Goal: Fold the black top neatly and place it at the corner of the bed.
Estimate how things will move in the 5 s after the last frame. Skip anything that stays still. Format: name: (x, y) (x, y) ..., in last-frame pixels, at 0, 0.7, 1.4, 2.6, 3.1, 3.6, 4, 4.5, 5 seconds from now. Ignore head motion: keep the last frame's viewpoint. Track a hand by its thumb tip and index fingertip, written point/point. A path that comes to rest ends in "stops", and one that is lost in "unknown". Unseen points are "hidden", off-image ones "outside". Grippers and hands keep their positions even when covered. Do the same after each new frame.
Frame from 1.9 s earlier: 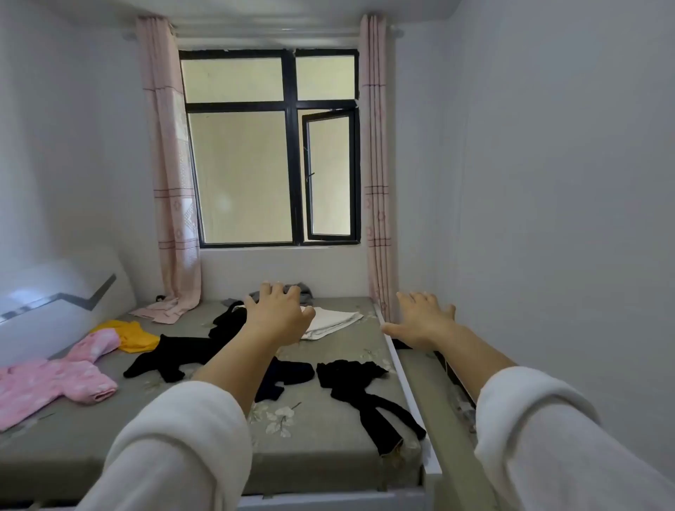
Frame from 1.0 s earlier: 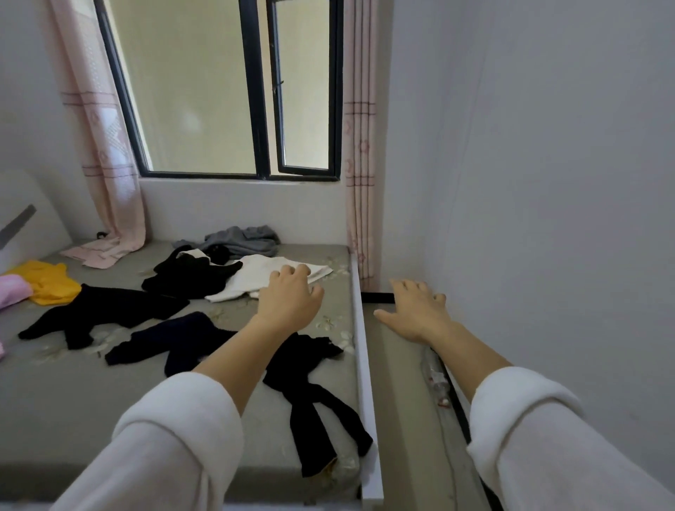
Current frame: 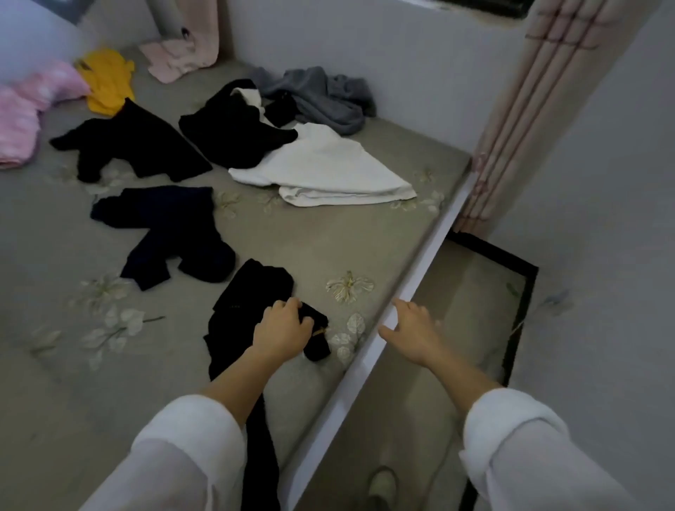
black long-sleeved top with tan collar trim: (245, 335) (264, 327) (287, 286) (272, 214) (239, 219) (290, 228) (274, 196) (276, 173) (287, 199)
left hand: (308, 315)/(297, 300) (246, 308)/(226, 298) (269, 262)/(266, 267) (221, 109)/(236, 109) (147, 95)/(145, 98) (299, 263)/(284, 233) (311, 234)/(277, 234) (202, 141)/(233, 133) (139, 154)/(152, 154)
right hand: (377, 323)/(393, 299) (314, 300)/(317, 286) (303, 225)/(303, 228) (295, 152)/(286, 150) (261, 154)/(269, 160) (256, 94)/(265, 98) (266, 55)/(260, 68) (309, 48)/(323, 61) (329, 109)/(321, 97)

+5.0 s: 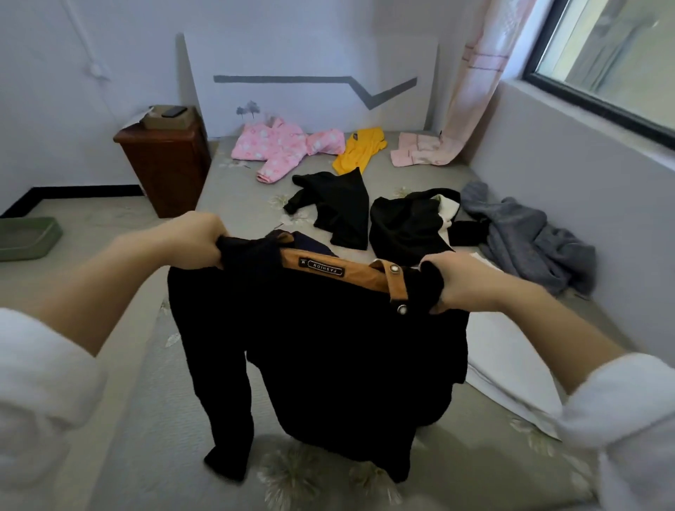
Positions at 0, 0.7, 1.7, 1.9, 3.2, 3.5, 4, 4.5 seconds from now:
black long-sleeved top with tan collar trim: (337, 353) (356, 273) (371, 403) (373, 402) (348, 370) (348, 362) (352, 377) (352, 377)
left hand: (216, 260)/(218, 266) (239, 275)/(259, 252) (299, 493)/(295, 487) (326, 418)/(323, 414) (285, 289)/(283, 289) (277, 278)/(276, 279) (315, 322)/(307, 301) (317, 415)/(308, 399)
right hand: (431, 306)/(429, 288) (499, 275)/(479, 261) (452, 480)/(447, 460) (432, 422)/(430, 411) (410, 300)/(412, 304) (413, 290)/(414, 294) (395, 328)/(398, 315) (425, 419)/(426, 409)

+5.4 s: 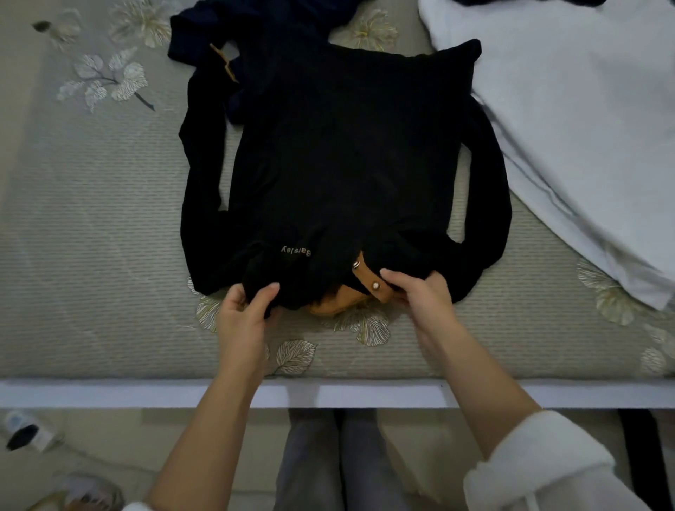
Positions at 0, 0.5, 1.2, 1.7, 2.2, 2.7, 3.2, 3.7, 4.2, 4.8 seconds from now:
black long-sleeved top with tan collar trim: (346, 169) (347, 183) (342, 188) (341, 194) (341, 196) (325, 195) (323, 199) (338, 197) (344, 197) (339, 211)
left hand: (275, 285)/(269, 282) (262, 323)/(270, 318) (275, 365)/(272, 312) (284, 378)/(290, 334) (304, 348)/(310, 353) (416, 295)/(396, 246) (451, 357)/(458, 297) (476, 319)/(478, 317) (470, 313)/(481, 282) (444, 341)/(449, 326)
right hand: (380, 272)/(393, 258) (408, 308)/(390, 310) (356, 364)/(384, 351) (368, 357)/(377, 348) (371, 322)/(360, 317) (479, 209)/(486, 212) (570, 295)/(581, 295) (563, 230)/(562, 246) outside (448, 221)/(443, 218)

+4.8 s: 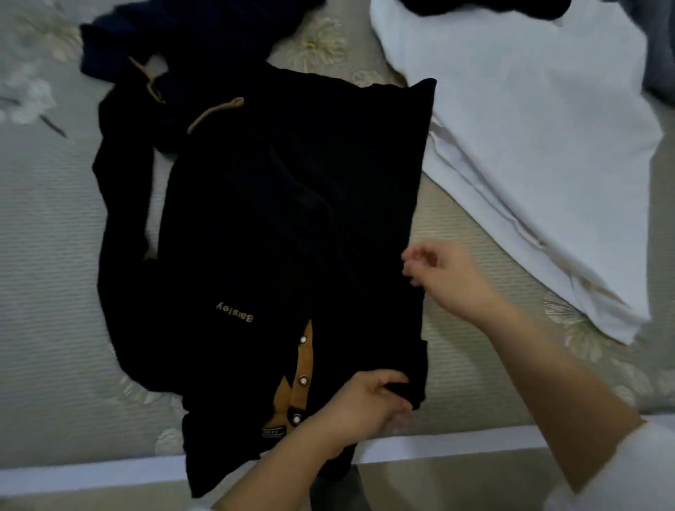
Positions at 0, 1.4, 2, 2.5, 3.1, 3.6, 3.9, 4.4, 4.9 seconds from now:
black long-sleeved top with tan collar trim: (290, 248) (265, 228) (263, 222) (264, 215) (276, 228) (264, 232) (179, 206) (266, 223) (215, 208)
left hand: (406, 401)/(411, 380) (142, 137)/(165, 130) (167, 116)/(170, 110) (189, 17)/(192, 11) (145, 125)/(125, 82) (76, 143)/(80, 155) outside (28, 191)/(17, 190) outside
right hand: (406, 264)/(399, 262) (308, 314)/(302, 302) (342, 234)/(344, 235) (356, 220)/(369, 212) (243, 260)/(263, 212) (182, 269)/(197, 190) (179, 271)/(200, 187) (181, 272)/(203, 192) (183, 272)/(203, 193)

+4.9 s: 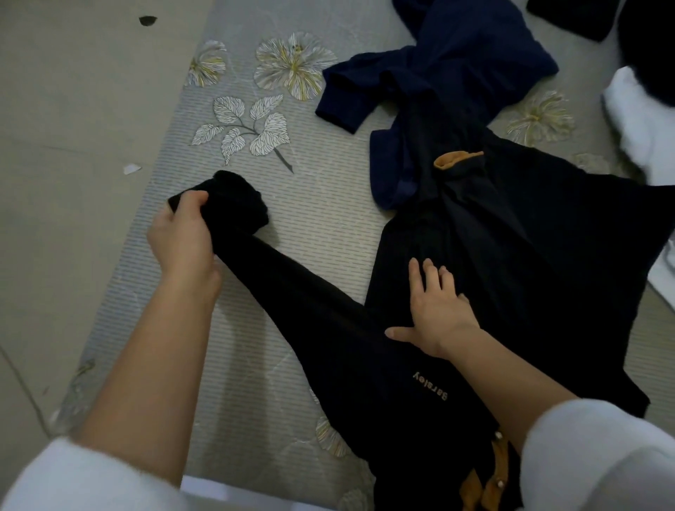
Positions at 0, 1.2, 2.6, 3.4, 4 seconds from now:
black long-sleeved top with tan collar trim: (501, 311) (489, 325) (494, 344) (498, 333) (499, 434)
left hand: (205, 192)/(202, 193) (382, 360)/(397, 311) (418, 446)/(417, 381) (401, 447)/(435, 429) (446, 495)/(430, 500)
right hand: (383, 329)/(414, 254) (582, 224)/(580, 232) (555, 461)/(563, 395) (584, 495)/(561, 483) outside

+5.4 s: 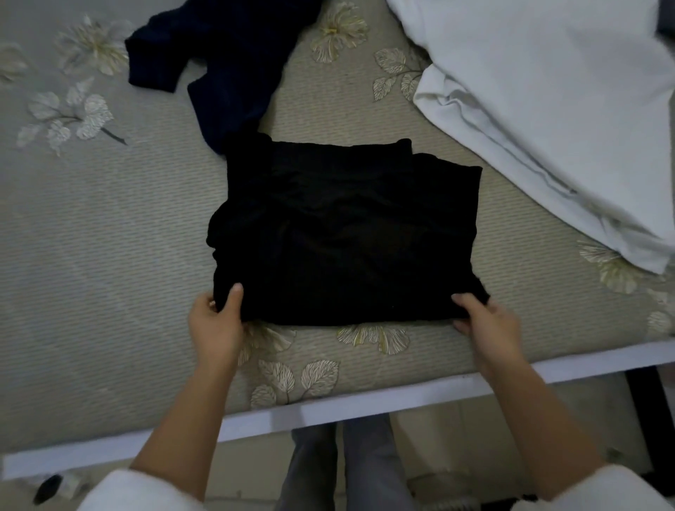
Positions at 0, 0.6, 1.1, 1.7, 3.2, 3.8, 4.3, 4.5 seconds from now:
black long-sleeved top with tan collar trim: (348, 234) (355, 281) (355, 281) (346, 277) (281, 283) (285, 277) (345, 272) (343, 273)
left hand: (238, 283)/(235, 290) (301, 321)/(287, 280) (384, 321)/(367, 269) (470, 345)/(471, 304) (232, 253)/(210, 233) (238, 224)/(226, 199) (303, 295)/(288, 308) (361, 260)/(362, 233)
right hand: (451, 296)/(453, 291) (407, 302)/(425, 265) (486, 253)/(488, 244) (448, 225)/(454, 217) (344, 220)/(334, 212) (323, 292)/(345, 290) (437, 245)/(444, 233) (405, 241)/(416, 215)

